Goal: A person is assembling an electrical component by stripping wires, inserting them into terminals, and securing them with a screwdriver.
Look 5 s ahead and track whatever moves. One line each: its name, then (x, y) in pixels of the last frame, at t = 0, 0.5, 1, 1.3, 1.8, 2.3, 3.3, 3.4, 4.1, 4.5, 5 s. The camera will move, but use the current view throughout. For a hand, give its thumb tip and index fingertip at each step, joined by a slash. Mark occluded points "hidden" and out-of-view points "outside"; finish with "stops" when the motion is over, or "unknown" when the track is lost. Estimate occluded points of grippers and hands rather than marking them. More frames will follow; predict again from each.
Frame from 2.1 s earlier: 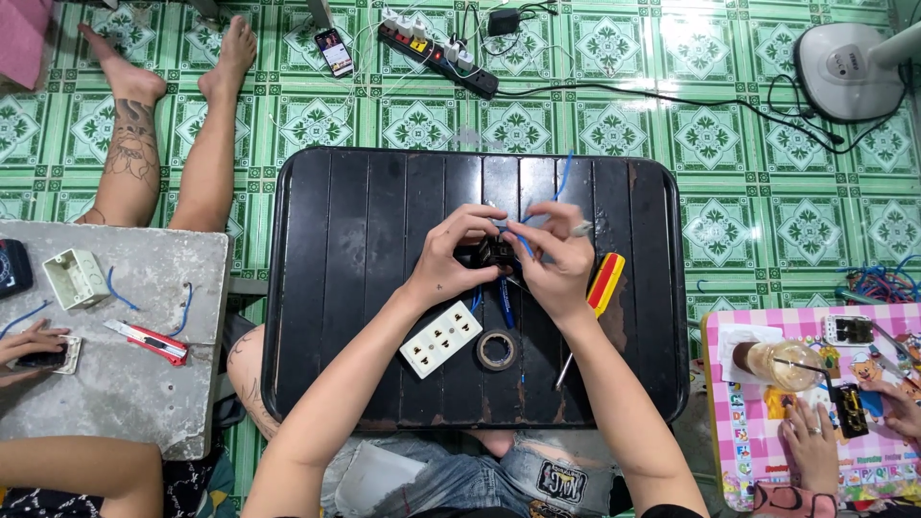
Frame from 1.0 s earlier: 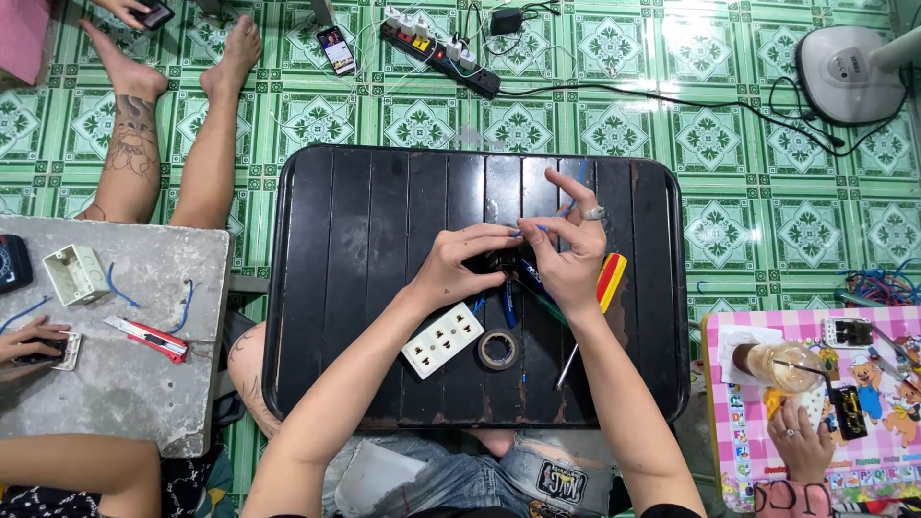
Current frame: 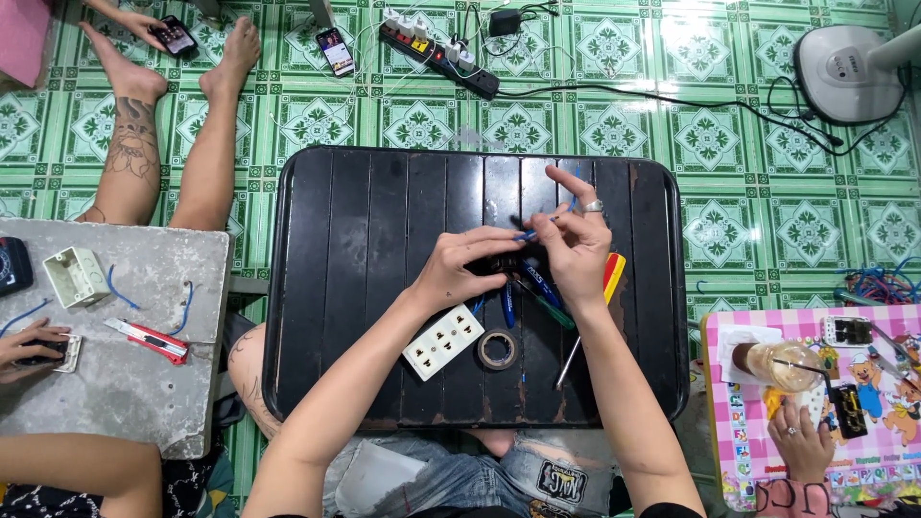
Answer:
yellow and red screwdriver: (612, 285) (612, 285) (603, 301) (621, 263) (571, 239) (558, 251) (470, 243) (494, 240) (533, 232) (528, 235) (547, 226)
black electrical switch block: (498, 262) (490, 235) stops
long blue wire: (560, 213) (513, 174) (514, 174) (513, 175) (511, 175) stops
left hand: (514, 268)/(524, 241) (506, 252)/(496, 204) stops
right hand: (534, 213)/(528, 224) (609, 215)/(621, 215) (600, 263)/(613, 253) (654, 198)/(645, 184) (609, 249)/(645, 220) (574, 272)/(612, 247) (524, 240)/(516, 239) (520, 246)/(516, 239) (527, 232)/(515, 226) (525, 242)/(519, 237) (538, 230)/(519, 228)

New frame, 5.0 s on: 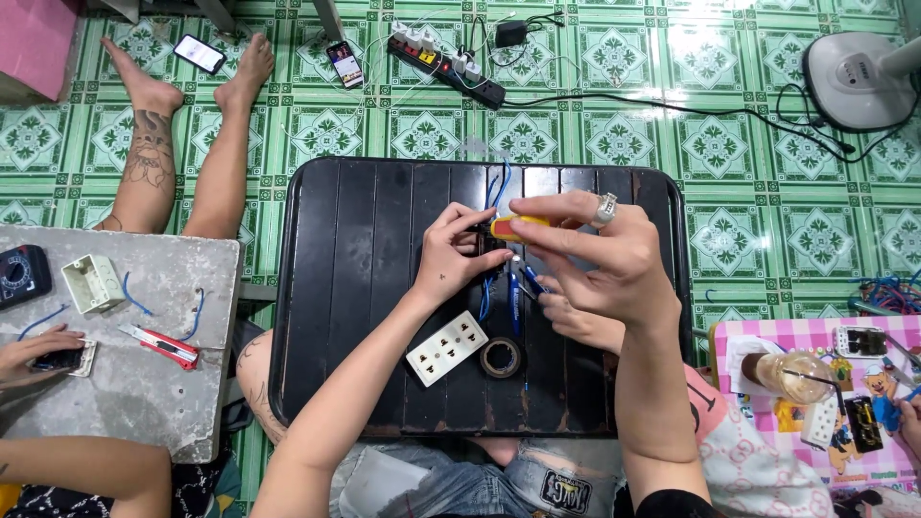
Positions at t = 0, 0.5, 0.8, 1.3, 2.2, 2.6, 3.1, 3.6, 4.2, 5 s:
short blue wire: (491, 190) (491, 189) (489, 191) (479, 193) (471, 192) stops
right hand: (532, 235)/(514, 233) (519, 247)/(514, 240) (518, 248)/(508, 241) (533, 238)/(512, 232) (520, 240)/(507, 235) (518, 230)/(509, 212) (516, 237)/(510, 212) (526, 227)/(512, 197) (517, 237)/(513, 207) (513, 237)/(514, 205)

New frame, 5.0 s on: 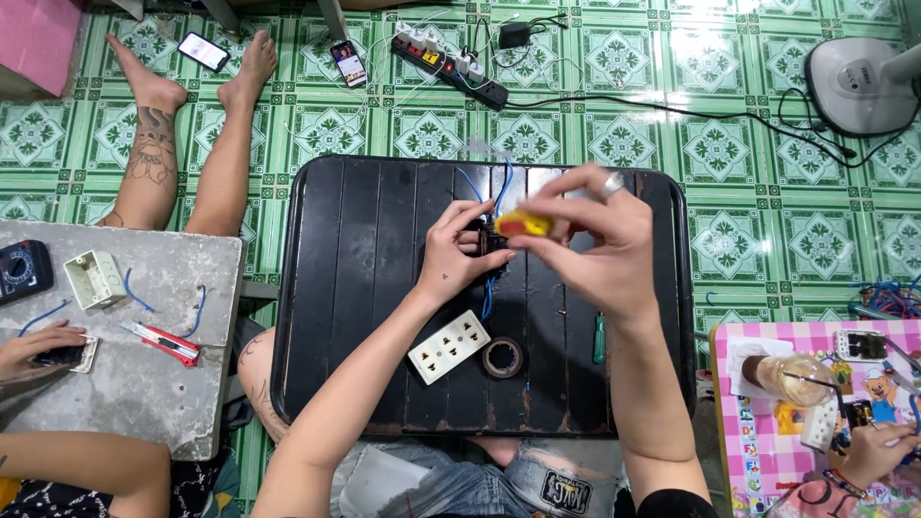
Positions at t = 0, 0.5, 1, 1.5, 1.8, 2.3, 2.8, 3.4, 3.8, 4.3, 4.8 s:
yellow and red screwdriver: (520, 224) (521, 231) (522, 229) (642, 208) (526, 219) stops
black electrical switch block: (491, 239) (491, 240) (491, 240) (499, 248) (492, 258) stops
long blue wire: (507, 180) (506, 179) (508, 179) (544, 178) (547, 158) (558, 167) stops
short blue wire: (472, 187) (472, 185) (470, 186) (483, 197) (483, 205) (488, 202) (489, 204) (493, 211) (497, 206) hidden hidden
left hand: (516, 258)/(495, 202) (513, 258)/(493, 203) (514, 258)/(492, 201) (518, 256)/(508, 212) (517, 262)/(504, 232) (516, 262)/(510, 231) stops
right hand: (520, 234)/(522, 202) (517, 254)/(521, 173) (531, 250)/(515, 200) (582, 216)/(614, 150) (498, 225)/(497, 204) (498, 222)/(497, 213) (500, 224)/(502, 213) (501, 227)/(502, 218) (503, 224)/(506, 218) (499, 232)/(502, 217) (509, 236)/(507, 220)

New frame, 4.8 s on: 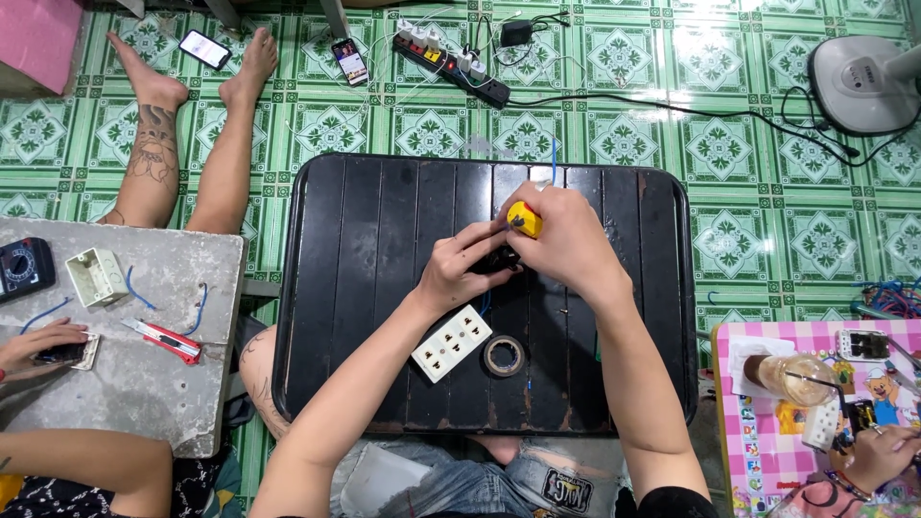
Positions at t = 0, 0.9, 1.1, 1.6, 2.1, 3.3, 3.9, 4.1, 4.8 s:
yellow and red screwdriver: (524, 219) (567, 239) (559, 237) (523, 225) (523, 227) (524, 228) (522, 226) (520, 230) (522, 233)
black electrical switch block: (497, 259) (494, 237) stops
long blue wire: (554, 164) (513, 178) stops
left hand: (518, 259)/(513, 232) (509, 254)/(493, 202) stops
right hand: (510, 235)/(508, 219) (601, 247)/(571, 232) (591, 244)/(559, 229) (524, 241)/(502, 229) (542, 236)/(529, 227) (537, 240)/(535, 235) (533, 234)/(540, 226) (533, 240)/(534, 241) (540, 252)/(521, 238)

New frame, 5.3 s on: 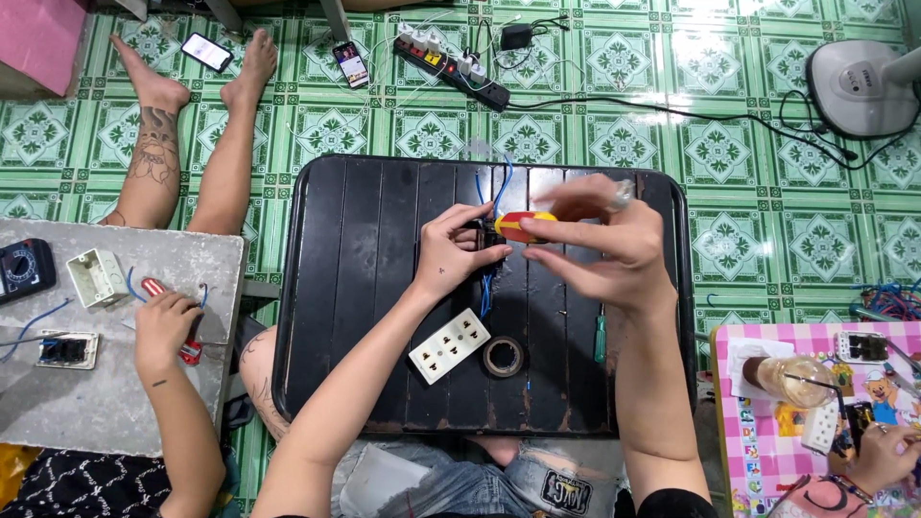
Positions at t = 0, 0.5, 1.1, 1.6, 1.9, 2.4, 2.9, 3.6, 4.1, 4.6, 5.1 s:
right hand: (528, 242)/(531, 233) (530, 237)/(532, 228) (527, 240)/(534, 227) (527, 246)/(527, 243) (528, 237)/(528, 231) (525, 226)/(524, 212) (526, 229)/(513, 207) (522, 224)/(516, 208) (518, 221)/(512, 207) (525, 223)/(518, 200) (522, 210)/(530, 185)

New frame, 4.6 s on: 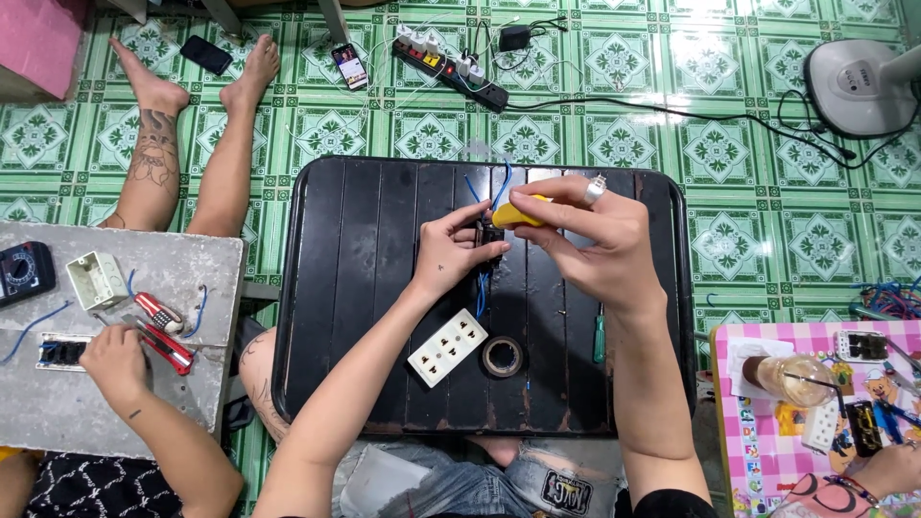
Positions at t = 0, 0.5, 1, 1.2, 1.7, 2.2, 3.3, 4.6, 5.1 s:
yellow and red screwdriver: (515, 213) (520, 211) (538, 205) (626, 209) (553, 279) (542, 287) (547, 297) (550, 271) (547, 267)
black electrical switch block: (488, 233) (488, 234) (489, 233) (491, 230) (487, 233) (493, 238) (496, 251) stops
white triple power socket: (448, 347) (448, 347) (448, 347) (448, 347) (448, 347) (448, 347) (438, 347) (431, 307) (427, 303)
long blue wire: (507, 178) (508, 179) (506, 179) (508, 179) (516, 184) (523, 196) (521, 210) stops
short blue wire: (472, 190) (472, 190) (471, 192) (475, 194) (478, 204) (488, 206) (493, 223) stops
left hand: (503, 251)/(488, 203) (504, 250)/(488, 202) (504, 250)/(489, 208) (503, 248)/(470, 206) (501, 252)/(473, 191) (505, 250)/(480, 202) (438, 368)/(422, 325) (433, 332)/(395, 287) (448, 328)/(382, 279)
right hand: (521, 223)/(513, 200) (518, 210)/(525, 185) (529, 190)/(546, 169) (687, 174)/(696, 152) (558, 229)/(559, 221) (534, 238)/(548, 237) (540, 251)/(560, 236) (534, 277)/(551, 240) (531, 272)/(547, 236)

